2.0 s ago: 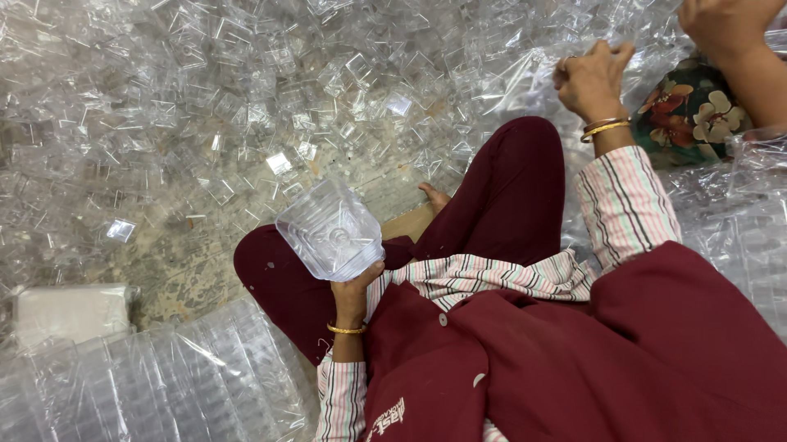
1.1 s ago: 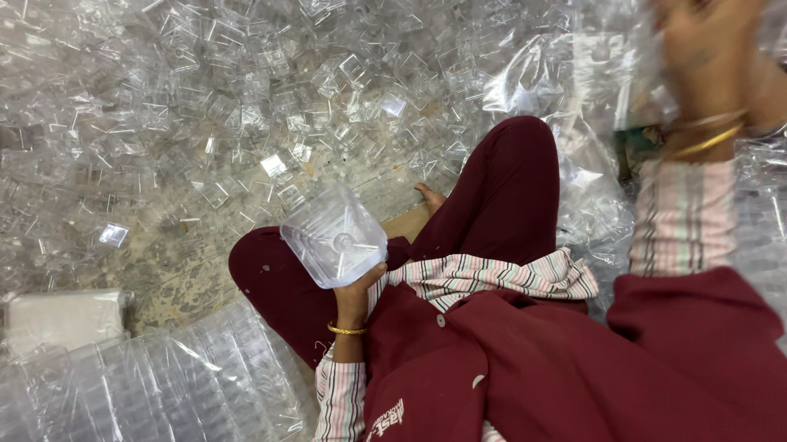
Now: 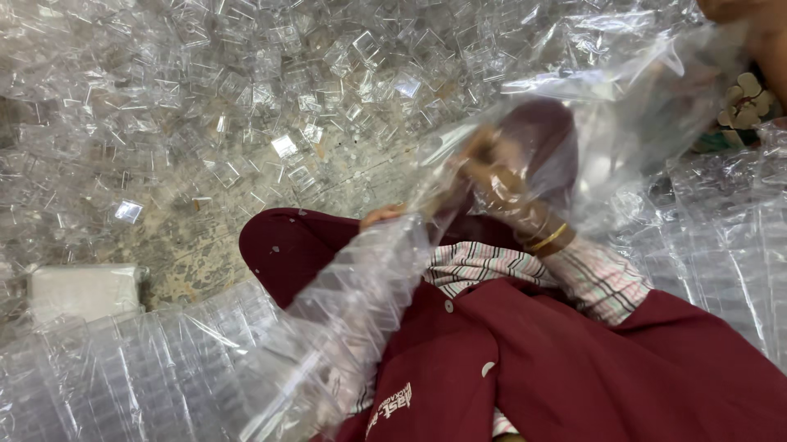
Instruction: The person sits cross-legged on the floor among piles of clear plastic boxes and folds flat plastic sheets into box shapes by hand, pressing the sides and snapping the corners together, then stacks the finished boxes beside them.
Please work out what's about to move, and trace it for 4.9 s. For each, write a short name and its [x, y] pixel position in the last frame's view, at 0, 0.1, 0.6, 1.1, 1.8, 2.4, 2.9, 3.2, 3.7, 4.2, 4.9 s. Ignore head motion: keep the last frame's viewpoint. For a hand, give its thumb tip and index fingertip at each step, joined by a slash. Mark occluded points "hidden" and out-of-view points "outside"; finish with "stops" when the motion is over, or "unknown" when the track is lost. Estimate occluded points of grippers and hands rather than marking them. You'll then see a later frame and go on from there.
long stack of clear plastic boxes: [332, 317] [307, 306] [267, 296] [246, 295] [295, 269] [405, 193] [411, 199] [378, 205] [376, 195] [375, 185] [389, 221]
clear plastic bag: [566, 129] [567, 129] [501, 143] [467, 119] [486, 122] [486, 107] [485, 131] [424, 112] [406, 140] [367, 204] [381, 228]
left hand: [422, 241]/[410, 207] [409, 244]/[394, 211] [376, 261]/[356, 231] [353, 259]/[340, 231] [365, 260]/[339, 225] [367, 263]/[334, 228] [374, 264]/[328, 233] [363, 262]/[342, 238] [363, 260]/[339, 242] [391, 268]/[381, 243] [328, 312]/[330, 310]
right hand: [454, 173]/[455, 159] [476, 142]/[489, 122] [479, 161]/[463, 160] [455, 179]/[435, 170] [454, 170]/[421, 121] [493, 157]/[465, 66] [443, 222]/[376, 183] [417, 247]/[349, 213] [378, 272]/[315, 244] [352, 324]/[291, 317] [396, 307]/[325, 293]

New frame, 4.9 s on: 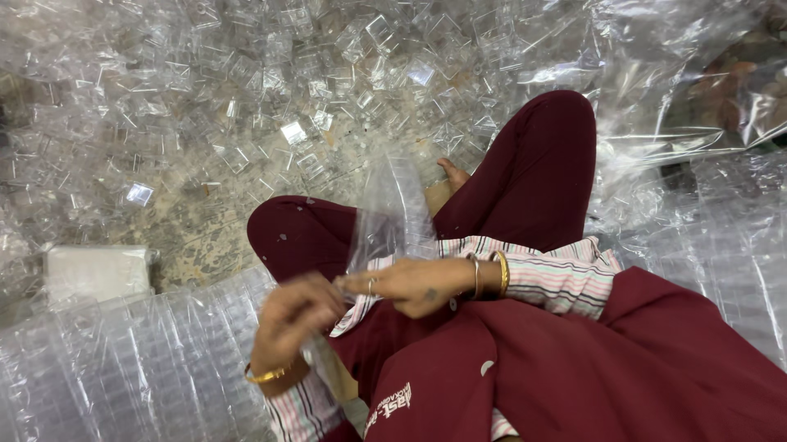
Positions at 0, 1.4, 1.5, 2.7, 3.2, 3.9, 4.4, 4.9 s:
long stack of clear plastic boxes: [400, 215] [380, 147] stops
clear plastic bag: [391, 221] [417, 183] stops
stack of clear plastic boxes: hidden hidden hidden [385, 134] [413, 99] [427, 75] [393, 125] [427, 87]
left hand: [335, 305]/[337, 303] [370, 128]/[352, 114] [345, 129]/[332, 117] [379, 137]/[363, 119] [407, 160]/[404, 127] [386, 127]/[358, 109] [367, 117]/[382, 112] [374, 136]/[366, 128]
right hand: [403, 301]/[333, 284] [423, 127]/[401, 108] [433, 122]/[406, 106] [395, 157]/[388, 105] [433, 78]/[414, 70] [427, 80]/[432, 50] [405, 132]/[396, 92] [417, 103]/[420, 65]

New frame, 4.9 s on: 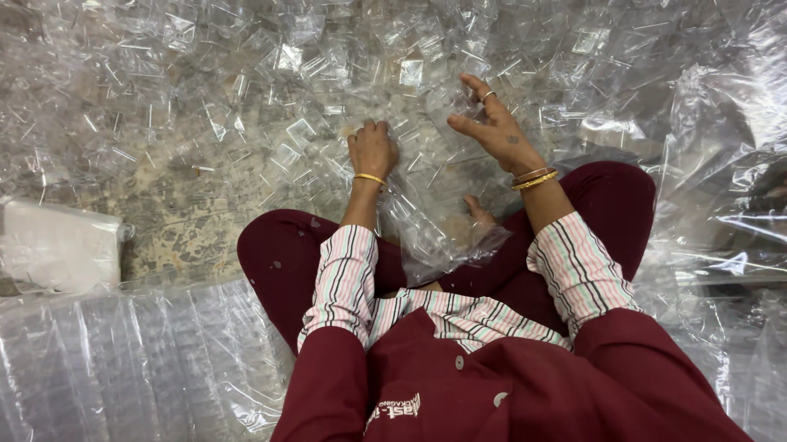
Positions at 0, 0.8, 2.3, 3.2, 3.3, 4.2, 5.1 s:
stack of clear plastic boxes: [465, 104] [453, 104] [487, 105] [404, 113] [403, 112] [393, 134] [427, 137]
left hand: [392, 137]/[385, 126] [420, 126]/[417, 107] [440, 167]/[427, 138] [414, 127]/[365, 77] [421, 132]/[374, 79] [412, 155]/[396, 123] [411, 149]/[398, 100]
right hand: [450, 122]/[462, 76] [484, 92]/[439, 94] [525, 87]/[461, 81] [428, 146]/[430, 105] [431, 144]/[435, 101] [458, 162]/[440, 124] [525, 93]/[533, 49]

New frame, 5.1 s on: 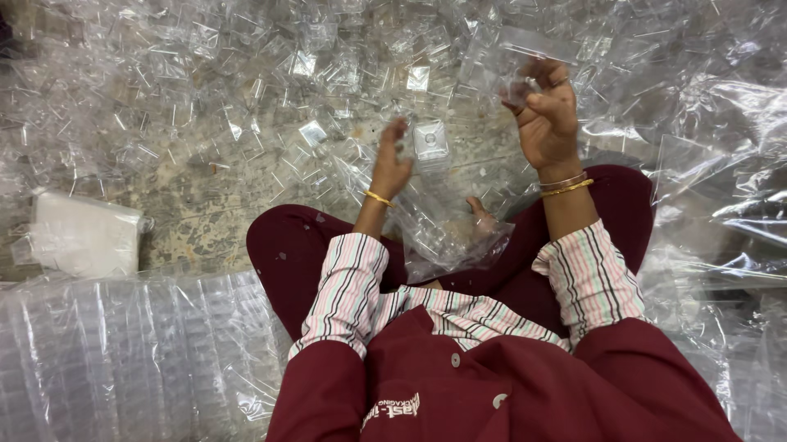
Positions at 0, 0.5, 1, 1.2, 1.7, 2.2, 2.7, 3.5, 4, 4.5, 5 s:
stack of clear plastic boxes: [516, 68] [465, 139] [410, 194] [413, 188] [378, 176] [389, 163] [400, 167] [378, 196] [371, 202] [414, 191] [398, 175]
left hand: [418, 154]/[407, 106] [371, 133]/[368, 87] [355, 128]/[351, 88] [331, 130]/[336, 102] [316, 137]/[299, 107] [356, 143]/[345, 123] [381, 185]/[373, 154] [354, 201]/[362, 178] [316, 182]/[314, 171] [325, 204]/[317, 176] [364, 171]/[323, 117]
right hand: [528, 99]/[536, 57] [474, 167]/[481, 103] [421, 186]/[409, 175] [428, 166]/[415, 169] [392, 208]/[393, 160] [398, 197]/[402, 151] [418, 179]/[411, 152] [393, 226]/[396, 169] [392, 234]/[392, 179] [430, 186]/[414, 159] [404, 201]/[410, 153]

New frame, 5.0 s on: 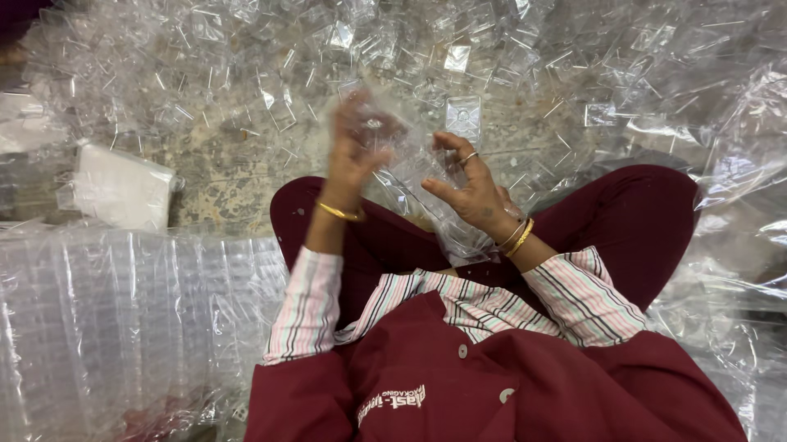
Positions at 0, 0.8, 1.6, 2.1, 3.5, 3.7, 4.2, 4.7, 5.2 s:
long stack of clear plastic boxes: [412, 194] [412, 194] [412, 194] [412, 194] [412, 194] [412, 194] [412, 194] [455, 244] [348, 298]
clear plastic bag: [440, 219] [440, 219] [440, 219] [440, 219] [440, 219] [440, 219] [432, 186] [463, 225] [362, 272]
stack of clear plastic boxes: [462, 120] [462, 120] [471, 125] [330, 57] [393, 228] [415, 247] [284, 279] [268, 337] [305, 306]
stack of clear plastic boxes: [424, 157] [526, 121] [523, 118] [490, 102] [483, 145] [461, 182] hidden hidden hidden
left hand: [391, 149]/[355, 90] [448, 146]/[406, 95] [482, 146]/[473, 108] [339, 70]/[317, 38] [370, 263]/[340, 208] [413, 267]/[380, 216] [351, 288]/[322, 246] [338, 296]/[313, 255] [330, 332]/[312, 291]
right hand: [428, 184]/[439, 135] [551, 120]/[498, 104] [557, 127]/[495, 109] [533, 108]/[500, 79] [478, 245]/[433, 236] [459, 308]/[420, 351] [495, 208]/[454, 192] [430, 147]/[428, 136] [339, 226]/[345, 216]

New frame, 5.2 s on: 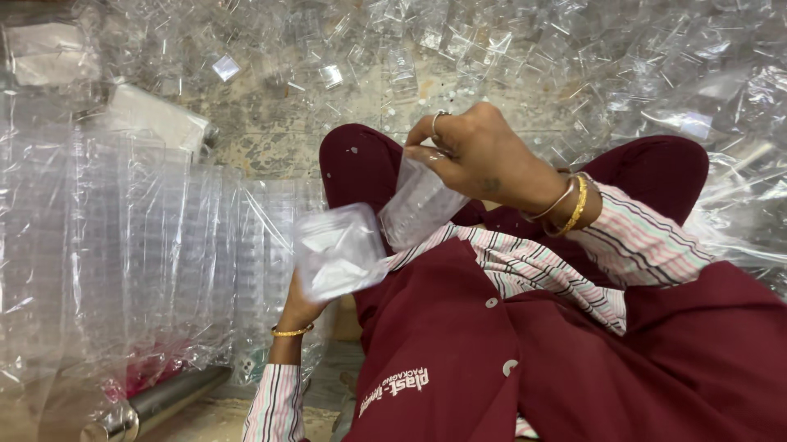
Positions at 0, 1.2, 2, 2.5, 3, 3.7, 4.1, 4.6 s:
long stack of clear plastic boxes: [418, 209] [430, 185] [493, 173] [505, 167] [482, 172] [488, 166] [510, 162] [510, 162]
clear plastic bag: [421, 199] [401, 183] [462, 183] [479, 175] [465, 176] [475, 173] [503, 159] [503, 159]
stack of clear plastic boxes: [338, 252] [390, 187] [469, 166] [487, 148] [464, 148] [468, 152] [491, 152] [491, 152]
short stack of clear plastic boxes: hidden hidden hidden hidden hidden hidden [456, 109] [568, 71]
left hand: [352, 286]/[338, 246] [337, 239]/[325, 217] [404, 239]/[398, 222] [443, 144]/[447, 138] [539, 194]/[565, 193] [459, 70]/[489, 59] [442, 93]/[449, 78] [487, 97]/[508, 69]
right hand: [411, 151]/[415, 144] [276, 247]/[275, 234] [361, 235]/[350, 215] [399, 222]/[396, 205] [384, 260]/[379, 237] [389, 246]/[397, 239] [463, 129]/[473, 116] [563, 83]/[580, 62]

